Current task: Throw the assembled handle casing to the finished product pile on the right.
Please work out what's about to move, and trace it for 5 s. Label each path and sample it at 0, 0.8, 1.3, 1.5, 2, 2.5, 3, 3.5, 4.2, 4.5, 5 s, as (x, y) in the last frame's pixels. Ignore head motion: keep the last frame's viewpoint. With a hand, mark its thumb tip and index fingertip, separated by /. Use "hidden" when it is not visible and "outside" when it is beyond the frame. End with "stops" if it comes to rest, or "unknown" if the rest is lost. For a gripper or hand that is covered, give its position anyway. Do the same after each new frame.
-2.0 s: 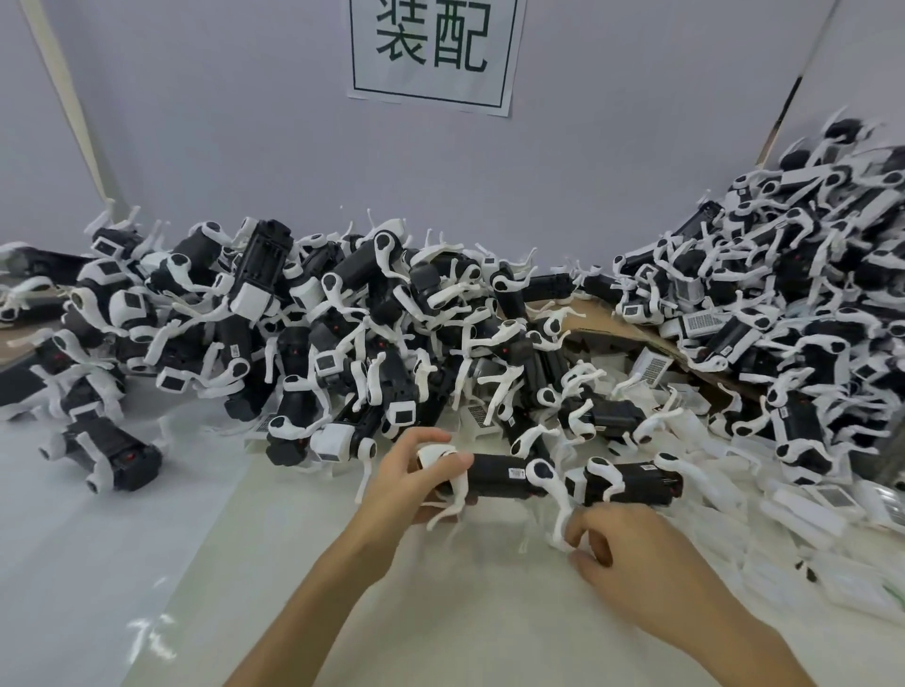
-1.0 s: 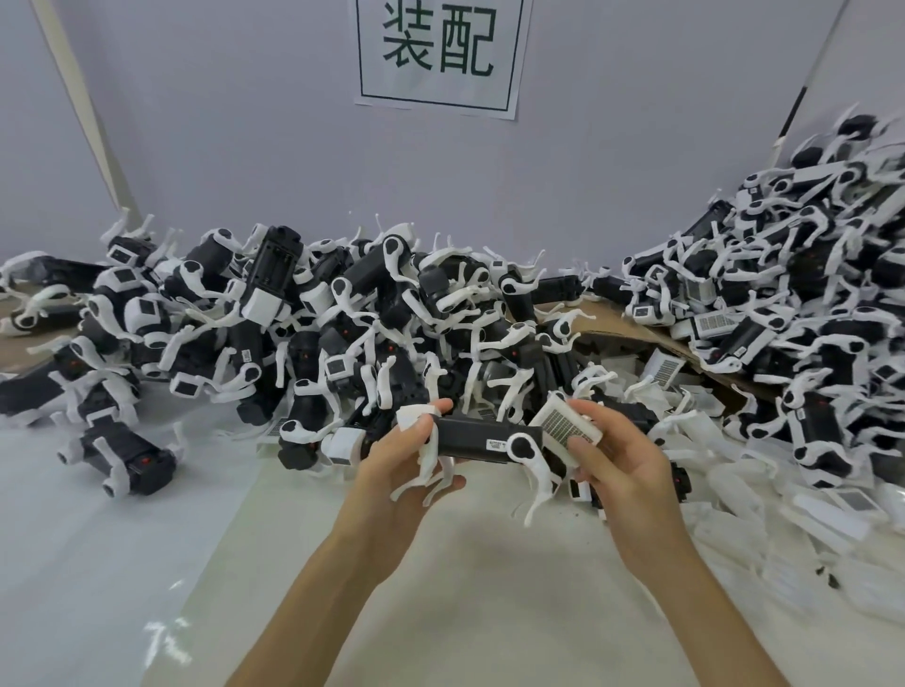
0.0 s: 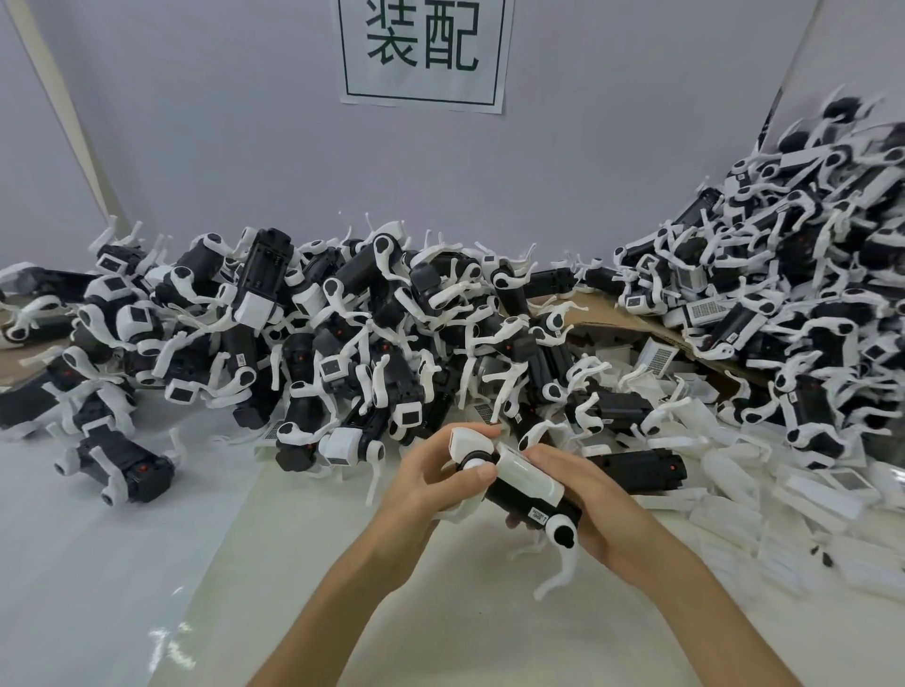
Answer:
black robot dog body with white legs: (518, 490) (507, 451) (502, 458) (500, 458) (489, 470) (482, 474) (478, 471) (487, 459) (483, 461) (511, 511) (580, 291)
white vented casing: (529, 479) (510, 455) (506, 464) (506, 465) (496, 485) (490, 489) (488, 481) (491, 463) (485, 457) (511, 508) (606, 284)
left hand: (498, 476)/(505, 442) (527, 467)/(520, 448) (508, 461)/(517, 447) (506, 463)/(512, 443) (503, 465)/(508, 450) (499, 468)/(511, 459) (494, 450)/(511, 450) (507, 462)/(518, 444) (502, 455)/(516, 446) (523, 470)/(547, 498) (407, 416)/(449, 448)
right hand: (519, 450)/(499, 480) (505, 465)/(500, 435) (506, 465)/(491, 434) (513, 458)/(489, 431) (507, 458)/(490, 422) (495, 472)/(494, 442) (483, 485)/(490, 438) (491, 474)/(494, 427) (512, 464)/(492, 445) (541, 432)/(516, 406) (639, 280)/(617, 297)

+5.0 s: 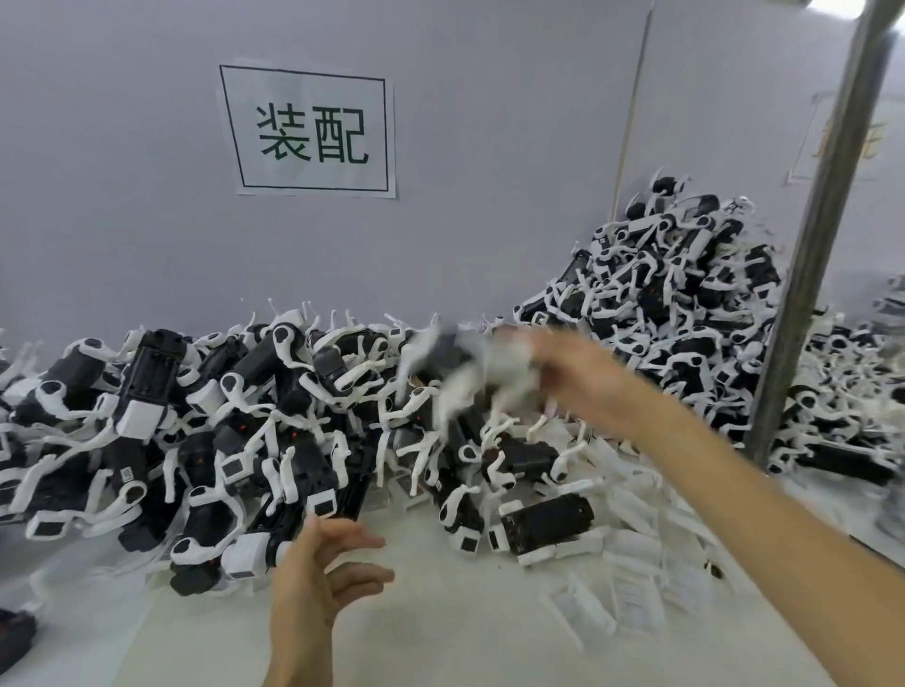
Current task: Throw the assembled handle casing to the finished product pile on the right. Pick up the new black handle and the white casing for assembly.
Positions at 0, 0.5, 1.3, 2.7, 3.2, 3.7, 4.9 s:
black robot dog body with white legs: (544, 523) (544, 523) (540, 518) (490, 563) (436, 619) (349, 521) (422, 555)
white vented casing: hidden hidden hidden hidden hidden (491, 547) (454, 540)
left hand: (316, 510)/(363, 536) (329, 521)/(367, 540) (303, 535)/(296, 514) (416, 542)/(448, 572) (446, 602)/(458, 623) (323, 502)/(377, 499) (426, 561)/(415, 531)
right hand: (514, 352)/(499, 367) (493, 351)/(483, 336) (503, 498)/(497, 477) (479, 518)/(480, 519) (465, 500)/(472, 527) (471, 537)/(471, 517) (448, 519)/(425, 519)

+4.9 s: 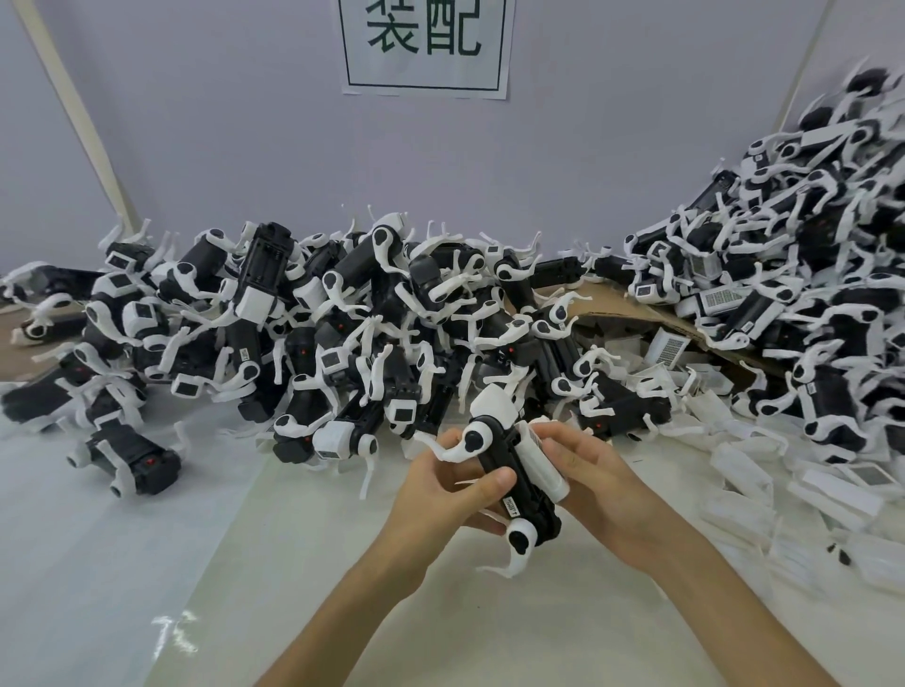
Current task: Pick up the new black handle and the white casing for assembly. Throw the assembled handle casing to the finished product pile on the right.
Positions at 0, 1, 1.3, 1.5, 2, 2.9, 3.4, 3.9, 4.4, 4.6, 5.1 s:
black robot dog body with white legs: (512, 467) (502, 466) (508, 474) (510, 473) (501, 461) (518, 496) (501, 483) (507, 477) (515, 424) (526, 400) (516, 466)
white vented casing: (540, 462) (534, 454) (521, 473) (519, 471) (504, 461) (518, 493) (503, 477) (515, 469) (522, 417) (532, 394) (528, 456)
left hand: (514, 475)/(501, 446) (506, 465)/(491, 443) (513, 470)/(495, 448) (509, 464)/(499, 447) (510, 468)/(514, 446) (541, 496)/(543, 476) (513, 476)/(506, 459) (452, 426)/(482, 454) (430, 421)/(456, 418) (445, 424)/(450, 395) (397, 412)/(412, 406)
right hand: (537, 440)/(511, 437) (543, 447)/(522, 445) (523, 455)/(517, 459) (527, 454)/(510, 456) (506, 481)/(487, 449) (562, 420)/(531, 418) (548, 436)/(525, 436) (550, 429)/(526, 428) (570, 420)/(544, 429) (577, 414)/(558, 402) (569, 415)/(537, 414)

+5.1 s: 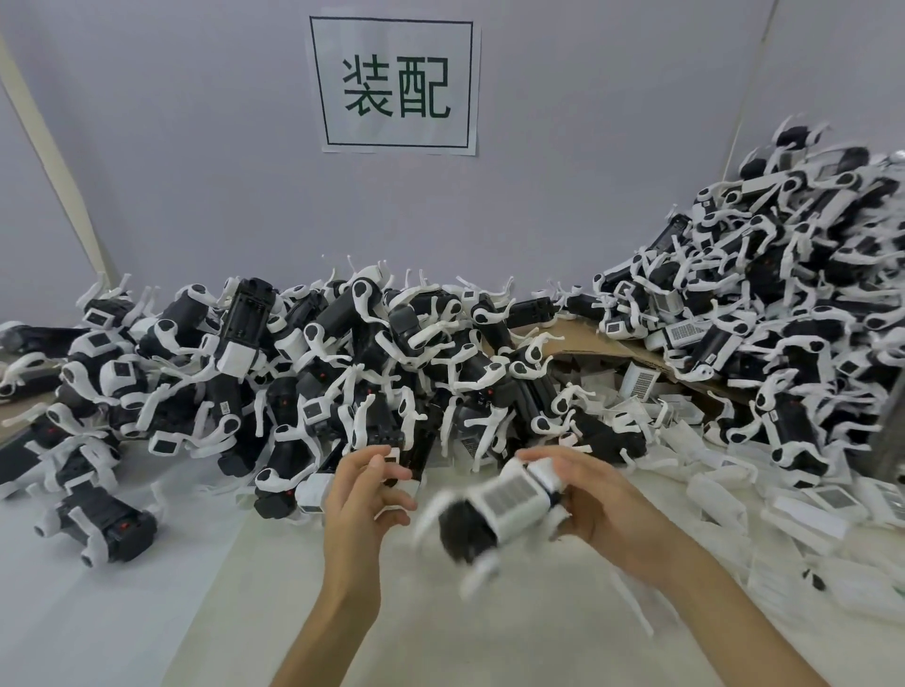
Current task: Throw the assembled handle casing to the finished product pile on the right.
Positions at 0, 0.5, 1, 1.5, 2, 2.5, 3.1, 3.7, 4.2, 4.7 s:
black robot dog body with white legs: hidden (521, 483) (521, 483) (521, 483) (536, 440) (521, 448) (493, 519) (445, 507) (444, 496) (457, 501)
white vented casing: hidden hidden hidden hidden hidden hidden hidden (543, 499) (530, 471) (519, 487)
black robot dog body with white legs: (602, 439) (602, 439) (602, 439) (595, 443) (601, 440) (594, 448) (596, 462) stops
left hand: (379, 461)/(394, 455) (392, 458)/(400, 449) (380, 473)/(350, 432) (382, 490)/(369, 438) (361, 484)/(361, 454) (353, 487)/(370, 474) (480, 511)/(476, 487) (430, 471)/(468, 501) (428, 472)/(462, 470) (458, 482)/(467, 459)
right hand: (545, 458)/(516, 456) (642, 237)/(625, 233) (559, 446)/(554, 445) (552, 473)/(554, 475) (568, 431)/(566, 435) (553, 436)/(548, 437) (505, 480)/(487, 464) (523, 501)/(535, 504) (541, 436)/(540, 468) (488, 497)/(497, 476)

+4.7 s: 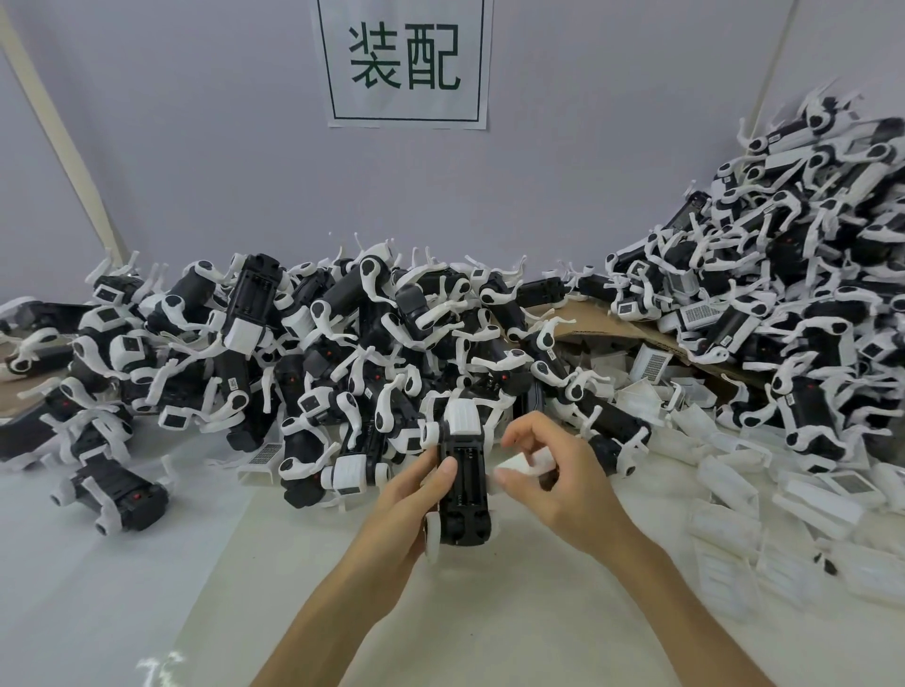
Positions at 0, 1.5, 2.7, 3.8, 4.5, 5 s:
black robot dog body with white legs: (462, 477) (468, 460) (462, 465) (481, 480) (472, 472) (451, 472)
white vented casing: (526, 465) (484, 463) (465, 470) (483, 487) (474, 479) (452, 479)
left hand: (464, 458)/(473, 436) (468, 473)/(474, 436) (472, 478)/(475, 447) (488, 497)/(484, 452) (470, 476)/(479, 452) (454, 448)/(469, 450)
right hand: (494, 474)/(504, 453) (476, 458)/(495, 447) (469, 464)/(479, 419) (468, 459)/(464, 436) (474, 462)/(476, 408) (453, 479)/(464, 409)

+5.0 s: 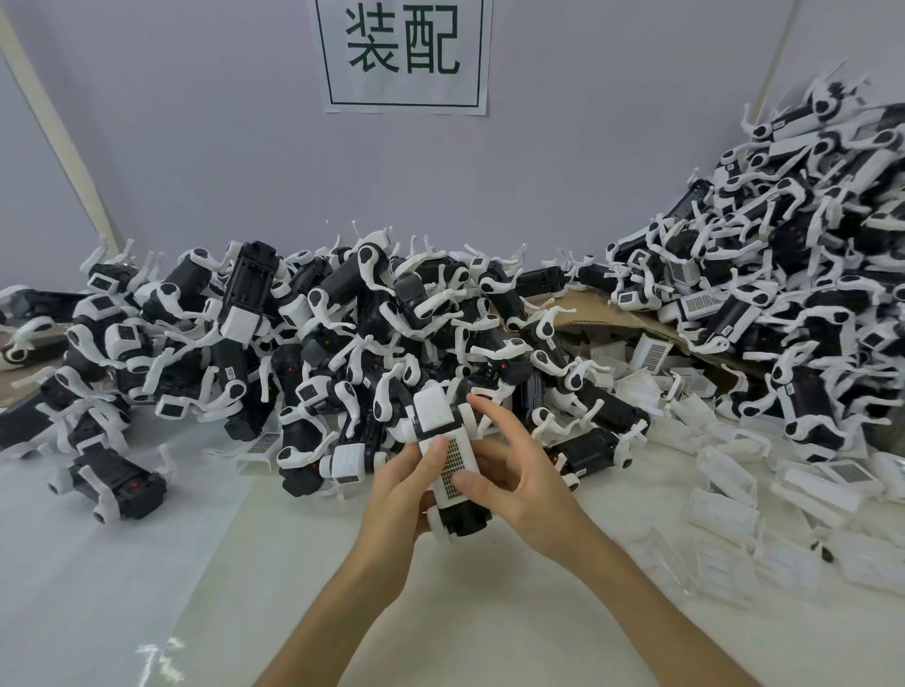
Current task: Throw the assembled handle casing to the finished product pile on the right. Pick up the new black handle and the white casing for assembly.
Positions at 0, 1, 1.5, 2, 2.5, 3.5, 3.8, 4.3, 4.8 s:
black robot dog body with white legs: (450, 460) (461, 462) (480, 459) (501, 443) outside hidden hidden hidden hidden
white vented casing: (451, 467) (462, 468) (477, 460) (508, 434) hidden hidden hidden hidden hidden
black robot dog body with white legs: hidden hidden hidden hidden hidden (535, 398) (526, 397) (553, 342) (433, 431)
left hand: (453, 437)/(467, 439) (485, 490)/(473, 446) (482, 476)/(465, 448) (409, 425)/(449, 448) (405, 423)/(435, 437) (406, 463)/(398, 446) (403, 460)/(398, 444) (416, 442)/(428, 446) (410, 410)/(452, 412)
right hand: (451, 468)/(463, 398) (468, 448)/(464, 415) (492, 433)/(486, 419) (538, 409)/(510, 394) (737, 134)/(727, 139) (544, 425)/(546, 405) (539, 412)/(540, 398) (591, 373)/(579, 362) (534, 415)/(514, 406)

